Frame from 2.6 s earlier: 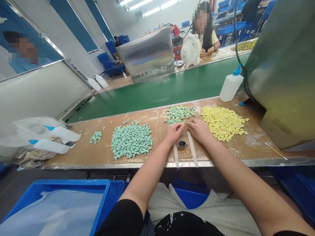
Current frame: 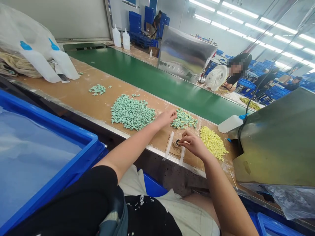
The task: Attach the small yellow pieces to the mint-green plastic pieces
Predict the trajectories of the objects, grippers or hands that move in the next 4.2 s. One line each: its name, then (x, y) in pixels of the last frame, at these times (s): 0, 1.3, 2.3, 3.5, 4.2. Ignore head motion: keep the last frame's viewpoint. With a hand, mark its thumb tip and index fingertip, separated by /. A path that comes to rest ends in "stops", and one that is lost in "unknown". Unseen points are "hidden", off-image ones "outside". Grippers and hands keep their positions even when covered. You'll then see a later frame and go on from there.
small yellow piece: (178, 143) (188, 130) (184, 131) hidden hidden
mint-green plastic piece: (176, 114) (185, 129) (183, 131) hidden hidden
left hand: (177, 117)/(177, 118) (188, 132)/(186, 132) (184, 133)/(181, 135) unknown
right hand: (178, 142)/(178, 145) (189, 130)/(189, 130) (185, 131)/(185, 134) (198, 134)/(199, 133) (193, 133)/(192, 132)

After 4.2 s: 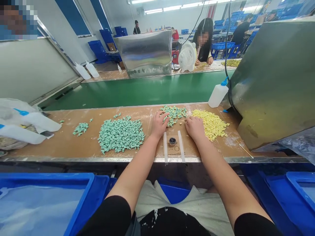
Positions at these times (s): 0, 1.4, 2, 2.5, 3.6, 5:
small yellow piece: hidden (174, 129) (174, 141) (172, 140) (180, 122) (178, 122)
mint-green plastic piece: hidden hidden (151, 118) (166, 119) (175, 122) (177, 122)
left hand: (169, 117)/(170, 114) (172, 125)/(167, 129) (152, 118)/(150, 120) (168, 115)/(165, 118) (175, 121)/(178, 122) (177, 123)/(181, 122)
right hand: (185, 122)/(184, 122) (175, 131)/(174, 132) (174, 141)/(173, 142) (174, 141)/(172, 144) (181, 122)/(181, 123) (179, 123)/(179, 123)

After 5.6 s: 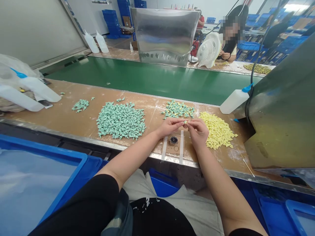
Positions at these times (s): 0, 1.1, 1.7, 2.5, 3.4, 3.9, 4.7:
mint-green plastic piece: (185, 123) (176, 121) hidden hidden hidden hidden hidden
small yellow piece: hidden hidden (188, 121) (181, 123) (176, 139) stops
left hand: (184, 124)/(189, 123) (177, 118)/(175, 118) (180, 118)/(179, 121) (184, 124)/(180, 128) (143, 117)/(143, 115) (146, 117)/(145, 115) (142, 120)/(143, 119)
right hand: (186, 123)/(186, 125) (196, 125)/(195, 127) (188, 123)/(185, 124) (183, 124)/(181, 124) (177, 138)/(177, 138) stops

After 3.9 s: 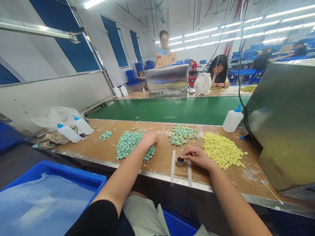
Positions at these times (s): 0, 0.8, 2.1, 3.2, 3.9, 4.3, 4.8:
small yellow piece: (181, 157) (181, 157) (179, 159) (190, 142) (190, 144) (186, 139) hidden
mint-green plastic piece: hidden hidden (178, 134) (188, 142) (189, 144) (185, 139) (179, 140)
left hand: (155, 141)/(154, 139) (152, 143)/(153, 143) (180, 132)/(177, 135) (190, 143)/(191, 145) (193, 149)/(191, 149) (186, 138)/(188, 144) (179, 137)/(179, 138)
right hand: (182, 157)/(182, 159) (182, 157)/(182, 158) (180, 160)/(179, 161) (190, 142)/(191, 142) (190, 143)/(191, 144) (198, 142)/(194, 139) (203, 146)/(203, 146)

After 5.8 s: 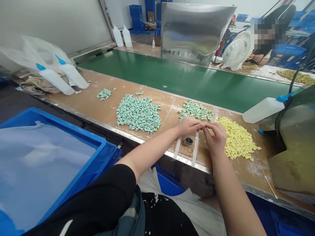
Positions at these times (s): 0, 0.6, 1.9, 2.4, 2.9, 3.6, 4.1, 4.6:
small yellow piece: (204, 125) (203, 129) (190, 142) (208, 125) (202, 126) (202, 127) hidden hidden
mint-green plastic piece: hidden hidden (194, 113) (199, 121) (200, 125) (200, 127) (193, 120) hidden
left hand: (205, 126)/(199, 132) (206, 129)/(197, 134) (196, 114)/(195, 112) (203, 123)/(198, 120) (204, 126)/(200, 126) (203, 132)/(197, 133) (194, 122)/(192, 122) (193, 128)/(190, 129)
right hand: (202, 126)/(202, 127) (203, 131)/(201, 131) (191, 144)/(189, 144) (209, 126)/(208, 126) (203, 126)/(202, 127) (202, 128)/(203, 130) (222, 126)/(219, 123) (215, 130)/(215, 127)

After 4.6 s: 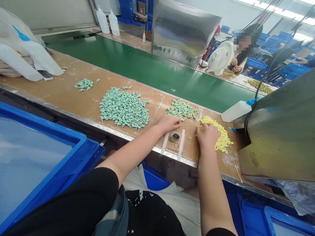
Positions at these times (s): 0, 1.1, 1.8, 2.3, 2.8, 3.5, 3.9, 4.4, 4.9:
small yellow piece: hidden (196, 123) (184, 124) (186, 123) (184, 129) (181, 135) (177, 138) (191, 122) (188, 122)
mint-green plastic piece: hidden hidden hidden hidden hidden hidden (161, 99) (186, 118) (186, 122)
left hand: (180, 126)/(177, 126) (185, 122)/(183, 124) (188, 127)/(185, 126) (188, 127)/(185, 124) (187, 133)/(180, 128) (151, 102)/(149, 98) (161, 103)/(160, 103) (189, 121)/(186, 118) (187, 126)/(188, 123)
right hand: (199, 128)/(199, 125) (195, 126)/(196, 125) (183, 127)/(182, 124) (187, 125)/(186, 125) (185, 129)/(183, 130) (182, 135)/(179, 136) (177, 139)/(175, 141) (190, 124)/(189, 124) (190, 123)/(190, 123)

